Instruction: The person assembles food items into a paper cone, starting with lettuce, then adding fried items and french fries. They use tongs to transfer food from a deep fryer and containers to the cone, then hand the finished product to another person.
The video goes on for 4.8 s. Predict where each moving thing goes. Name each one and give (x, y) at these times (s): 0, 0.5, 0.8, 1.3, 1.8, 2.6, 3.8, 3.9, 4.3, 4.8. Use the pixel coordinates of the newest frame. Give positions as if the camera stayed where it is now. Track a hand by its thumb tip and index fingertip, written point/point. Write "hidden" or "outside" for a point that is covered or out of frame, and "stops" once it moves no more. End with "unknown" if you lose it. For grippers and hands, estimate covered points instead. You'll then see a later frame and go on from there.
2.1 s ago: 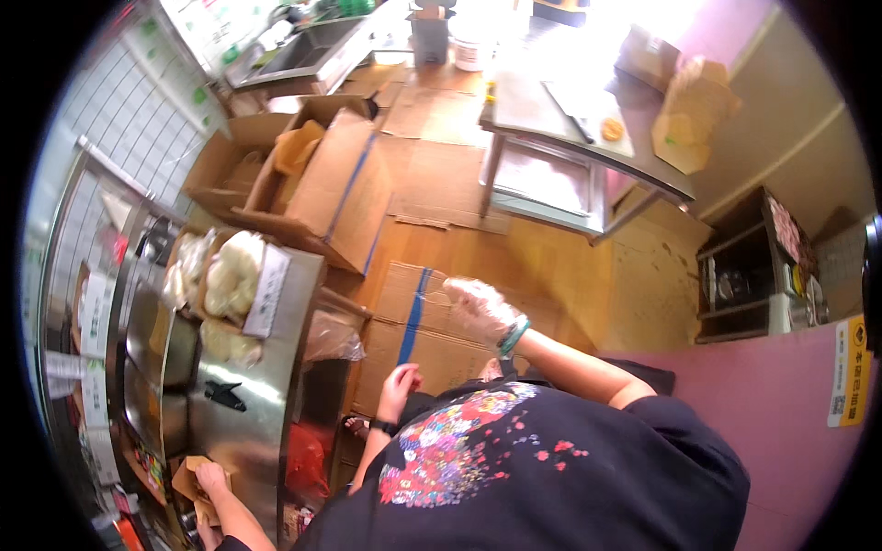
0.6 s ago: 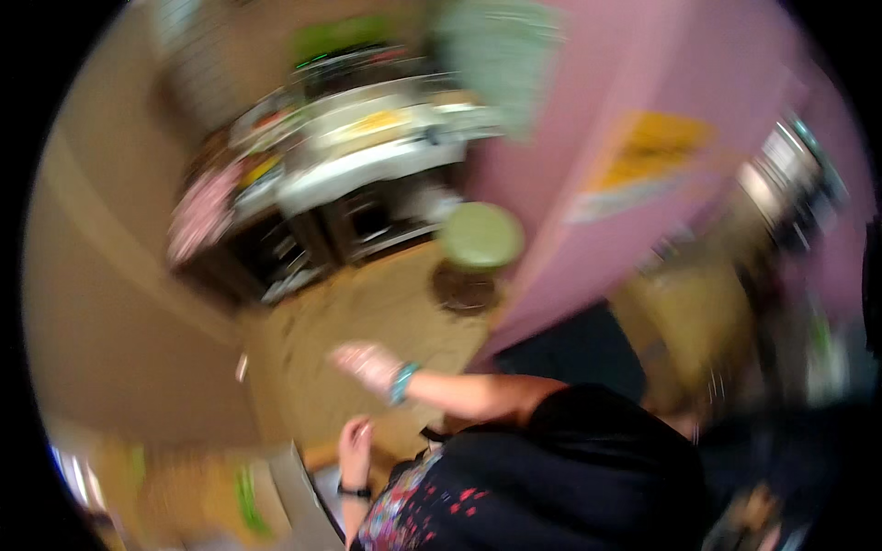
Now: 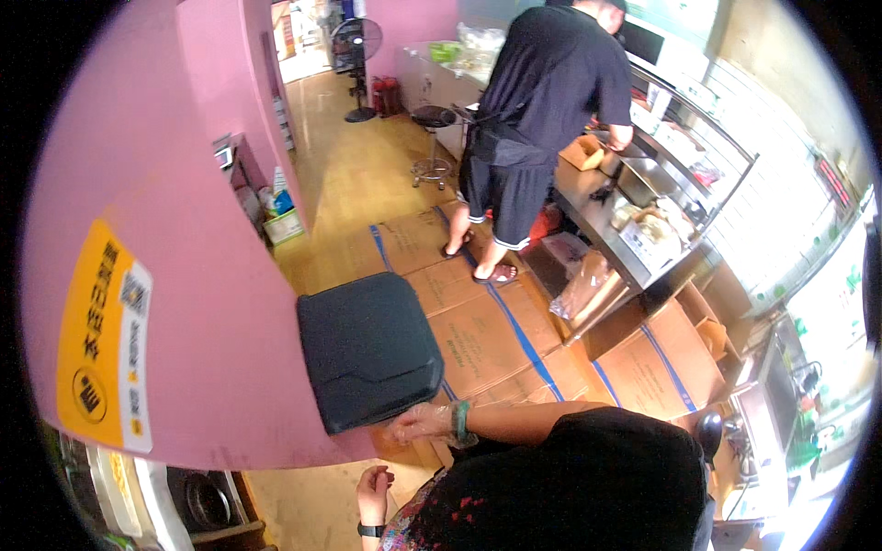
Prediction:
left hand: (380, 474)/(380, 471) (463, 386)/(462, 387) (495, 361)/(492, 365) (495, 366)/(493, 366) (507, 357)/(505, 357) (512, 360)/(511, 360) (493, 381)/(492, 384) (486, 393)/(487, 395) (398, 493)/(398, 490) outside
right hand: (394, 437)/(389, 440) (496, 330)/(484, 340) (539, 316)/(528, 321) (538, 325)/(528, 328) (540, 311)/(529, 321) (542, 309)/(533, 322) (500, 329)/(489, 339) (487, 350)/(476, 361) (407, 505)/(398, 513) (226, 505)/(231, 508)

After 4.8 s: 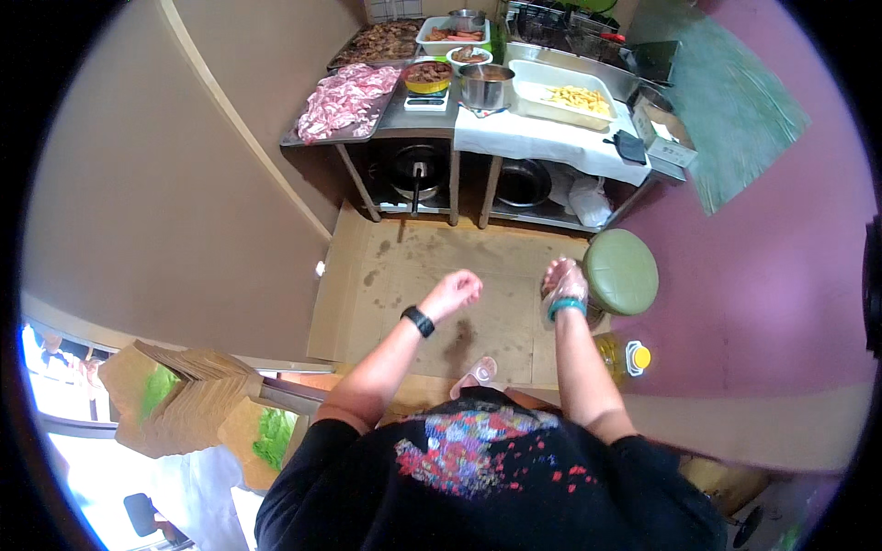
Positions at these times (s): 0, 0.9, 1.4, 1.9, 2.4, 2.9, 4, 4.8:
red and yellow bowl: (427, 77) (427, 77) (426, 80) (435, 31) (525, 1) (482, 5) (407, 87) (402, 93)
portion of brown meat pieces: (427, 72) (427, 72) (427, 76) (438, 31) (535, 11) (535, 36) hidden hidden
left hand: (473, 287)/(476, 289) (415, 95)/(409, 106) (409, 103)/(405, 103) (417, 53)/(412, 55) (512, 16)/outside (471, 21)/(452, 9) (403, 101)/(391, 106) (399, 107)/(386, 113)
right hand: (562, 261)/(556, 263) (589, 102)/(582, 106) (571, 36)/(555, 37) (549, 43)/(545, 42) (550, 42)/(544, 45) (554, 56)/(551, 57) (414, 99)/(405, 104) (407, 108)/(399, 112)

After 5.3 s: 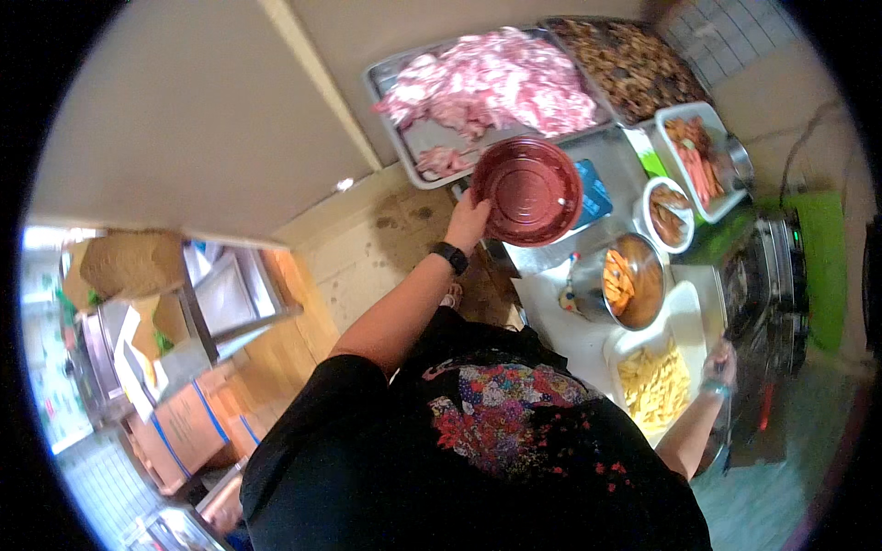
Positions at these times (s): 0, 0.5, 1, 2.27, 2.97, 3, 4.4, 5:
red and yellow bowl: (526, 190) (584, 195) stops
fryer basket with black handle: (748, 287) (742, 302) (739, 309) stops
handful of french fries: hidden hidden hidden (655, 389) (611, 351) (610, 352) (649, 386) (702, 422)
left hand: (486, 198)/(491, 188) (553, 188)/(538, 185) (515, 251)/(518, 246) (546, 305)/(548, 305) (548, 297)/(550, 295) stops
right hand: (728, 343)/(723, 332) (724, 362)/(713, 351) (639, 373)/(645, 372) (642, 407)/(661, 377) (608, 350)/(635, 331) (606, 349)/(634, 331) (654, 373)/(655, 366) (711, 411)/(711, 401)

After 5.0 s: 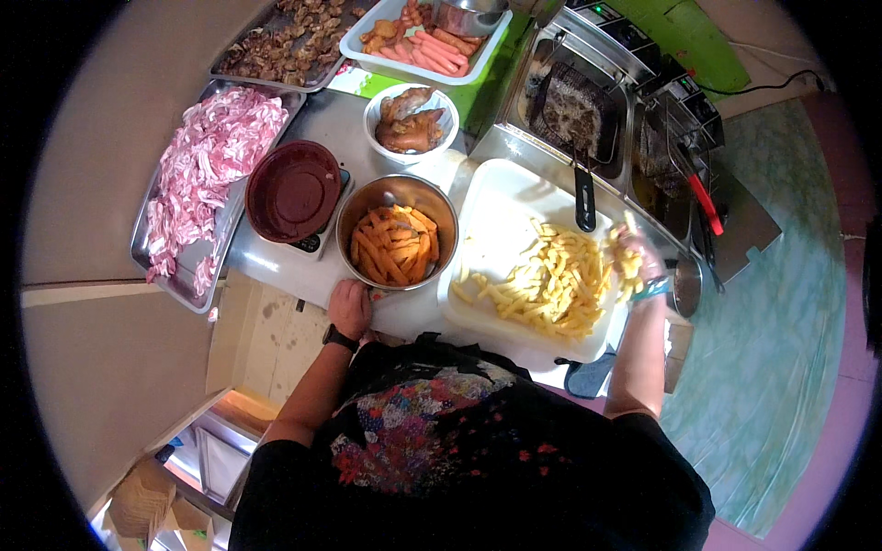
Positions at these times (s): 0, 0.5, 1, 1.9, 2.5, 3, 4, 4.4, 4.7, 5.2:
handful of french fries: (624, 262) (597, 122) (561, 124) (561, 124) (561, 124) (561, 124) hidden hidden hidden hidden
handful of french fries: hidden hidden hidden (489, 247) (503, 241) (635, 202) (611, 112) (644, 196) (625, 144) hidden
right hand: (627, 239)/(621, 227) (604, 92)/(611, 95) (584, 241)/(585, 238) (488, 253)/(494, 232) (490, 244)/(497, 231) (647, 185)/(642, 182) (648, 92)/(627, 88) (671, 173)/(647, 175) (668, 117)/(648, 118) (597, 183)/(576, 180)

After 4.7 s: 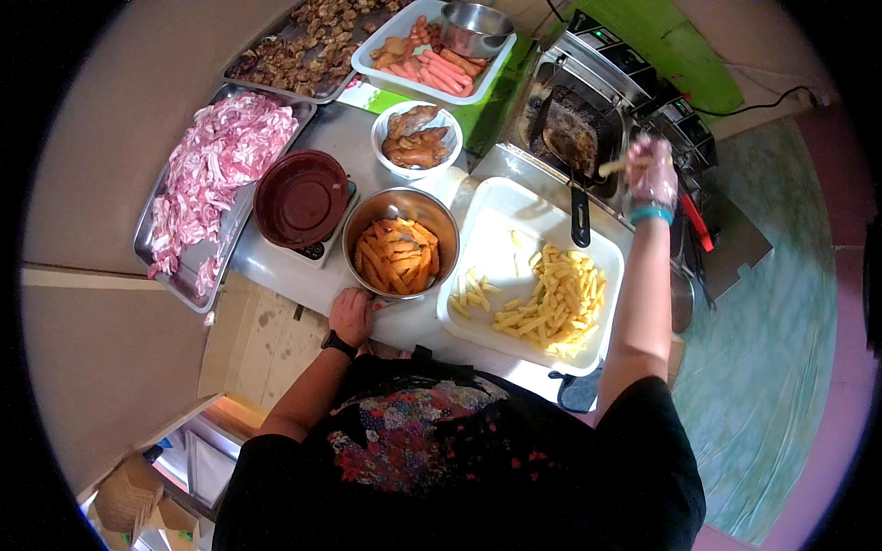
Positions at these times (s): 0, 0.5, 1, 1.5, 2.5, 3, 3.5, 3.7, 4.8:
fryer basket with black handle: (575, 132) (576, 132) (572, 128) (586, 178) hidden hidden hidden hidden hidden
left hand: (367, 304)/(368, 296) (370, 304)/(370, 295) (371, 299)/(370, 295) (370, 316)/(363, 306) (230, 465)/(225, 454) (210, 482)/(208, 469) (189, 487)/(191, 483) (191, 494)/(189, 487) (203, 519)/(202, 517)
right hand: (660, 139)/(642, 140) (592, 202)/(572, 200) (591, 209)/(577, 195) (630, 237)/(642, 196) (183, 478)/(181, 454) (154, 460)/(154, 460) (133, 467)/(138, 475) (139, 470)/(145, 477) (148, 477)/(157, 482)

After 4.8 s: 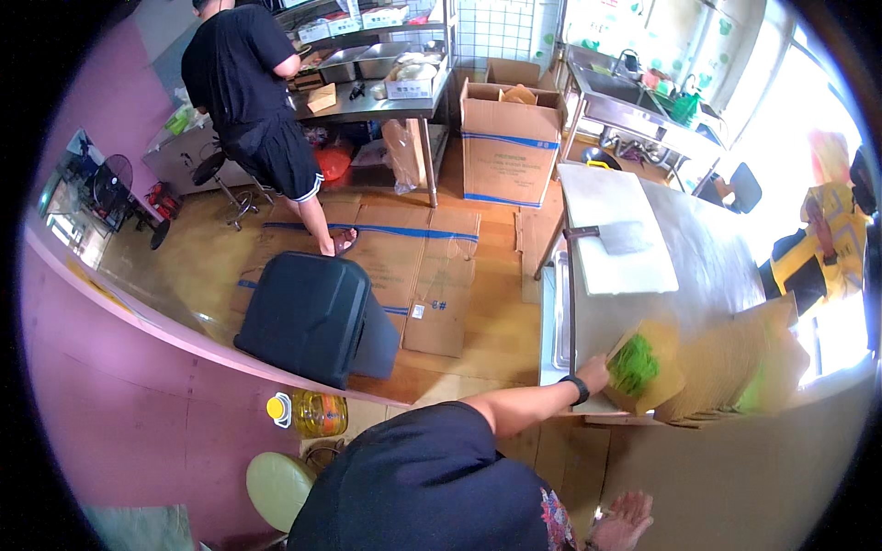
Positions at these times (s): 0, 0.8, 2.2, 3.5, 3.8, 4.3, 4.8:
brown paper container with lettuce: (639, 365) (618, 378) (583, 446) outside outside outside outside
left hand: (606, 367)/(607, 361) (579, 387)/(582, 377) (537, 446)/(548, 437) outside outside outside outside
right hand: (653, 522)/(649, 496) (648, 511)/(642, 489) outside/(598, 548) outside outside outside outside

